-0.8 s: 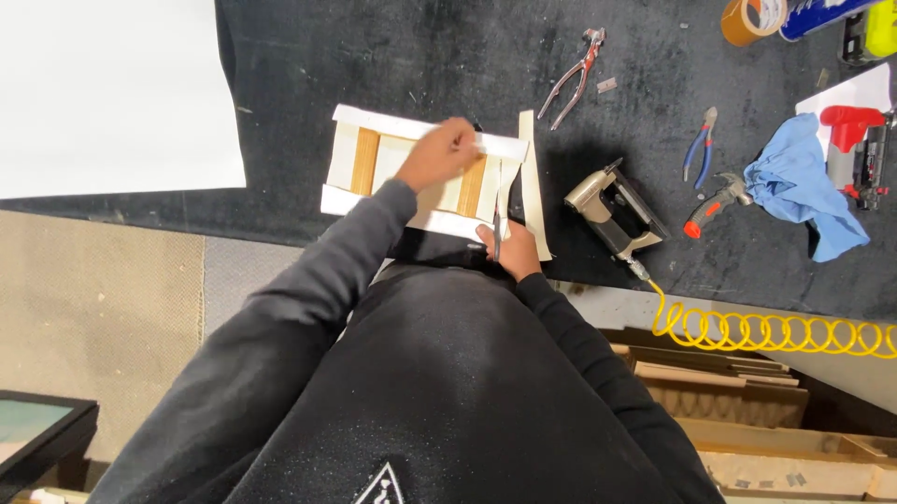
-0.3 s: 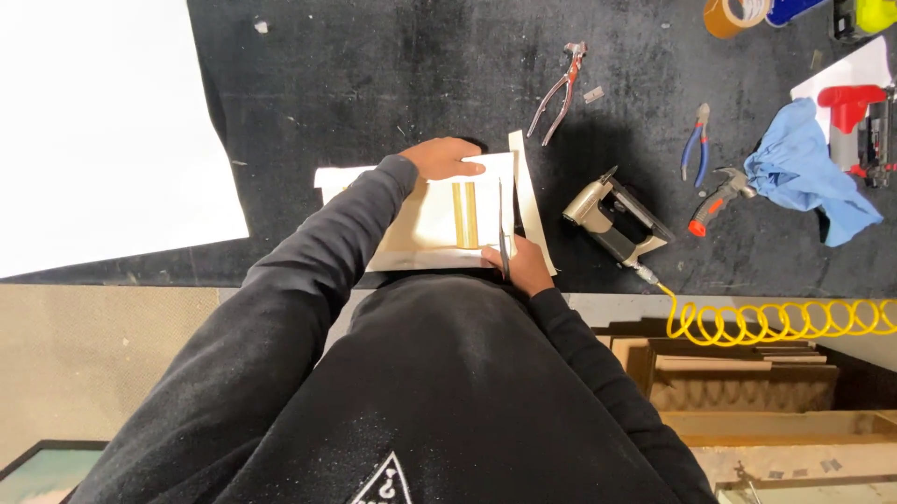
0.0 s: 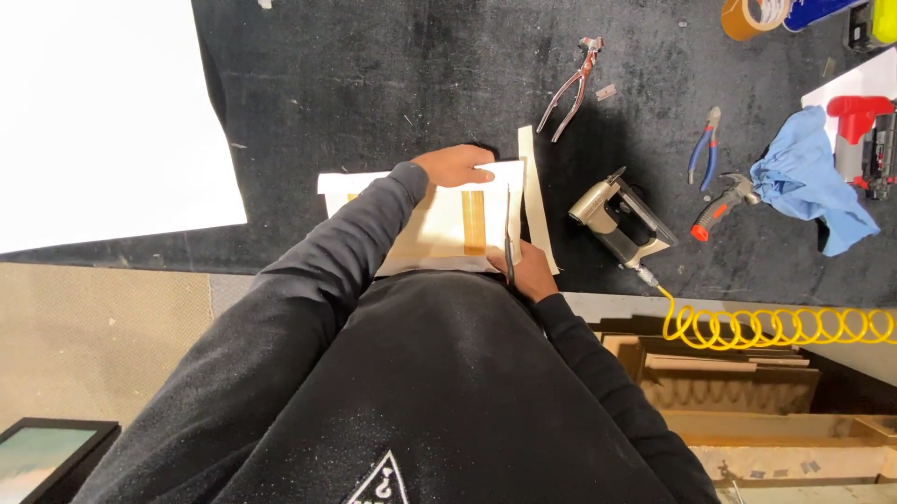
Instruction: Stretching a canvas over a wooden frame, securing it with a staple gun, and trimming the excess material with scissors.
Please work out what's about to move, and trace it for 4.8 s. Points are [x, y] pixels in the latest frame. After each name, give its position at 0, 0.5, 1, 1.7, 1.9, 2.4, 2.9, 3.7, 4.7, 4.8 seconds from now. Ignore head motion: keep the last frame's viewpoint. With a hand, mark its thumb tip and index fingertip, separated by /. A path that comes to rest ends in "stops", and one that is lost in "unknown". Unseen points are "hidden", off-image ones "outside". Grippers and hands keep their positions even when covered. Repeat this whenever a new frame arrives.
metal scissors with black handles: [509, 246] [512, 240] [515, 233] [515, 216] [518, 228] [515, 250] [514, 245] [512, 233] [511, 212] [510, 210]
right hand: [484, 254]/[502, 259] [488, 256]/[512, 264] [491, 248]/[510, 257] [490, 236]/[509, 234] [490, 247]/[511, 242] [492, 262]/[508, 251] [494, 261]/[514, 265] [491, 251]/[514, 259] [487, 232]/[514, 241] [486, 229]/[512, 238]

